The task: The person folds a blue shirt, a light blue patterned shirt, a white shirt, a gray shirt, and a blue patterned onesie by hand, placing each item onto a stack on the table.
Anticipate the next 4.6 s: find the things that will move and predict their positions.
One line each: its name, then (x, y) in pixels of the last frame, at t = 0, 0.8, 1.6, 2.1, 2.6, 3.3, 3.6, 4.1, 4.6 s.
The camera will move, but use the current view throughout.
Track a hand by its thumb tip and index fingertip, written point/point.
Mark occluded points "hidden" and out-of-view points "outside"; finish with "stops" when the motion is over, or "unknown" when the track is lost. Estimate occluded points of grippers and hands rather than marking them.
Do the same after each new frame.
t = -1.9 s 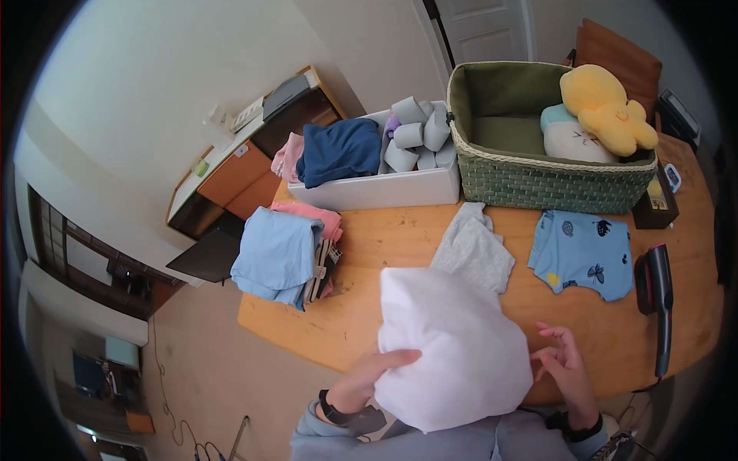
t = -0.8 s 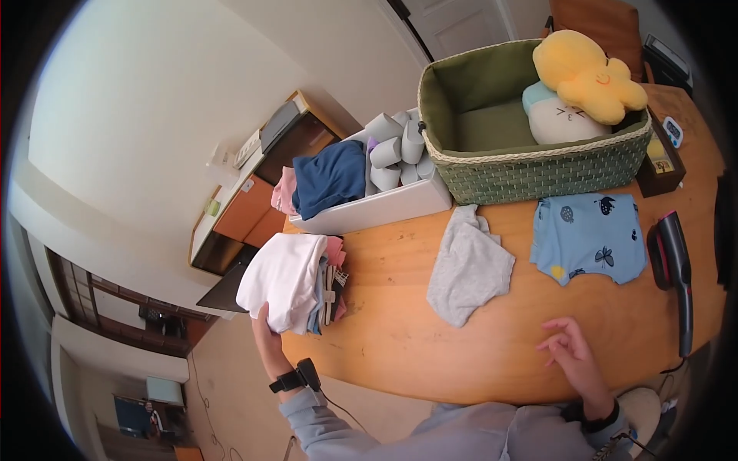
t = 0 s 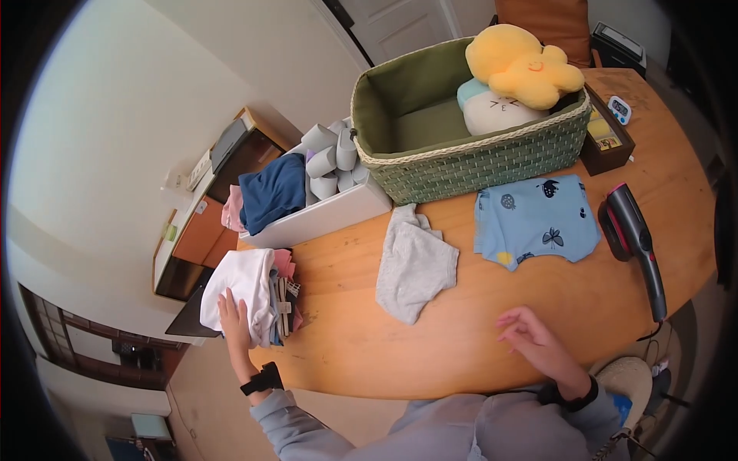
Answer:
left hand: (242, 303)/(228, 290) (394, 263)/(404, 248) (461, 242)/(479, 242) (456, 239)/(467, 241) (457, 237)/(471, 240) (459, 241)/(472, 241) (455, 241)/(466, 244) stops
right hand: (508, 338)/(501, 321) (482, 274)/(469, 275) (479, 238)/(473, 246) (481, 244)/(464, 244) (483, 243)/(469, 247) (484, 246)/(467, 246) (483, 244)/(466, 247) (481, 245)/(466, 248) (477, 245)/(467, 249)

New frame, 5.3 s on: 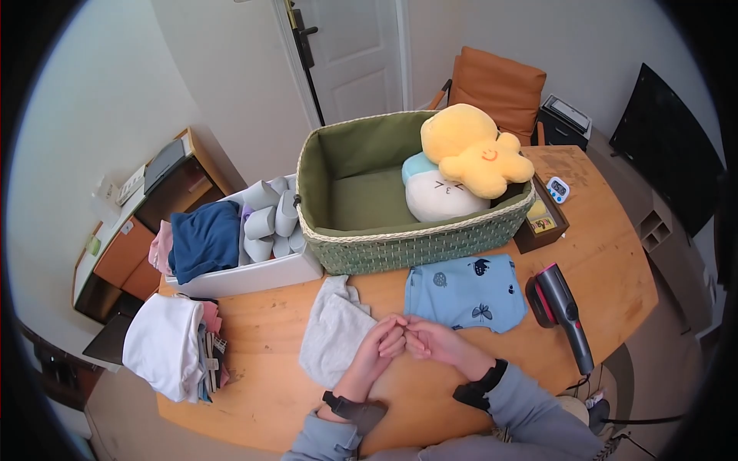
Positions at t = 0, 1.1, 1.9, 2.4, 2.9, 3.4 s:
left hand: (391, 320)/(401, 324) (397, 319)/(410, 323) (399, 322)/(412, 325) (401, 325)/(413, 327) (402, 326)/(414, 328) (388, 322)/(388, 314)

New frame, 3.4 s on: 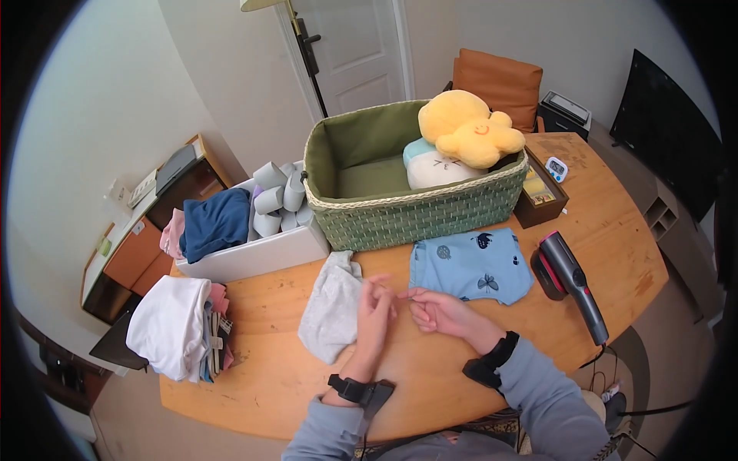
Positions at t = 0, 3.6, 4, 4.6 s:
gray sleeveless shirt: (331, 309) (388, 308) (392, 316) (398, 367)
left hand: (392, 290)/(392, 282) (318, 317)/(304, 301) (320, 332)/(313, 313) (308, 389)/(301, 353)

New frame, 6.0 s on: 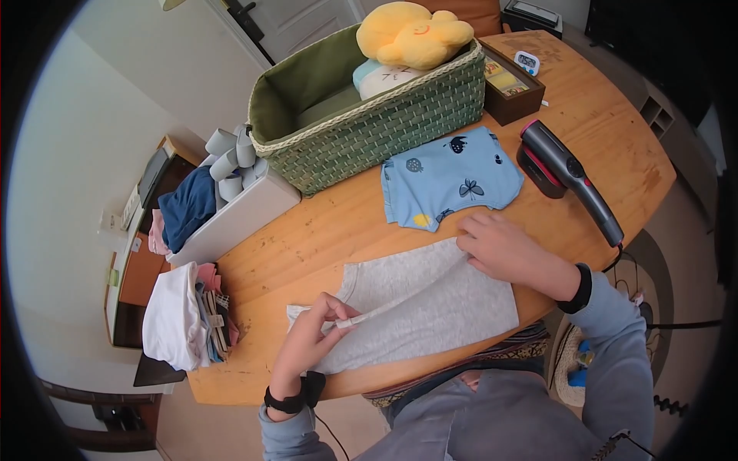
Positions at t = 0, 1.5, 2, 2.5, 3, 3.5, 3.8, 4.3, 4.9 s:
left hand: (349, 324)/(340, 314) (314, 357)/(299, 333) (323, 374)/(302, 359) (299, 358)/(286, 349) (312, 349)/(290, 345) (308, 334)/(294, 330) (309, 338)/(289, 315) (303, 355)/(280, 329) (307, 341)/(290, 339)
right hand: (473, 256)/(470, 246) (480, 235)/(483, 225) stops

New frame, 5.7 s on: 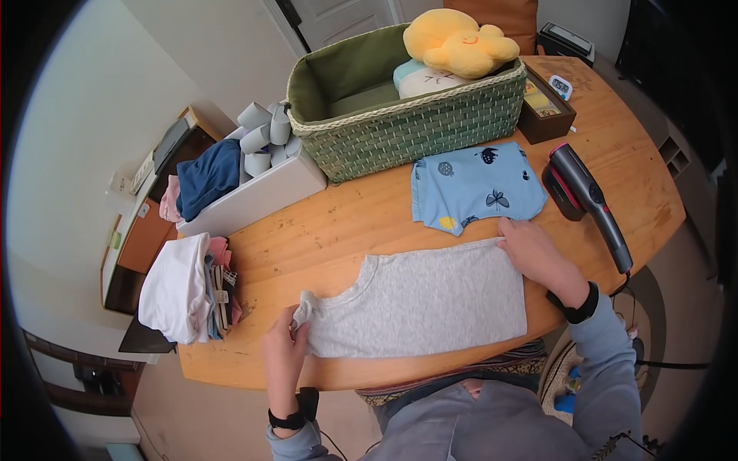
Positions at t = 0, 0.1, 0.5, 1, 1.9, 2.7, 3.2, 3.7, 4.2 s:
left hand: (306, 326)/(296, 309) (306, 325)/(295, 305) (307, 325)/(298, 316) (302, 327)/(295, 319) (305, 327)/(295, 312) (305, 335)/(300, 322) (400, 366)/(404, 325) (380, 356)/(376, 344) (297, 354)/(291, 341)

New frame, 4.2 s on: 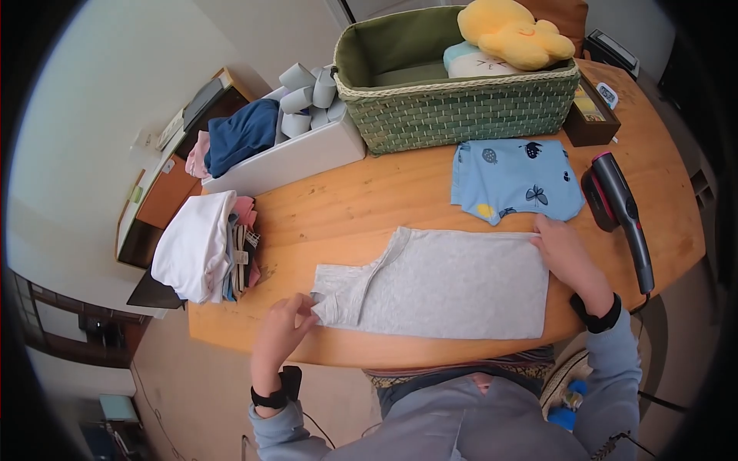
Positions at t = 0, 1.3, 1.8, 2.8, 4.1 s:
gray sleeveless shirt: (441, 284) (448, 283) (472, 284) (445, 280) (325, 264)
left hand: (313, 325)/(309, 311) (348, 283)/(331, 264) (425, 294)/(409, 274) (431, 306)/(445, 286) (305, 269)/(299, 243)

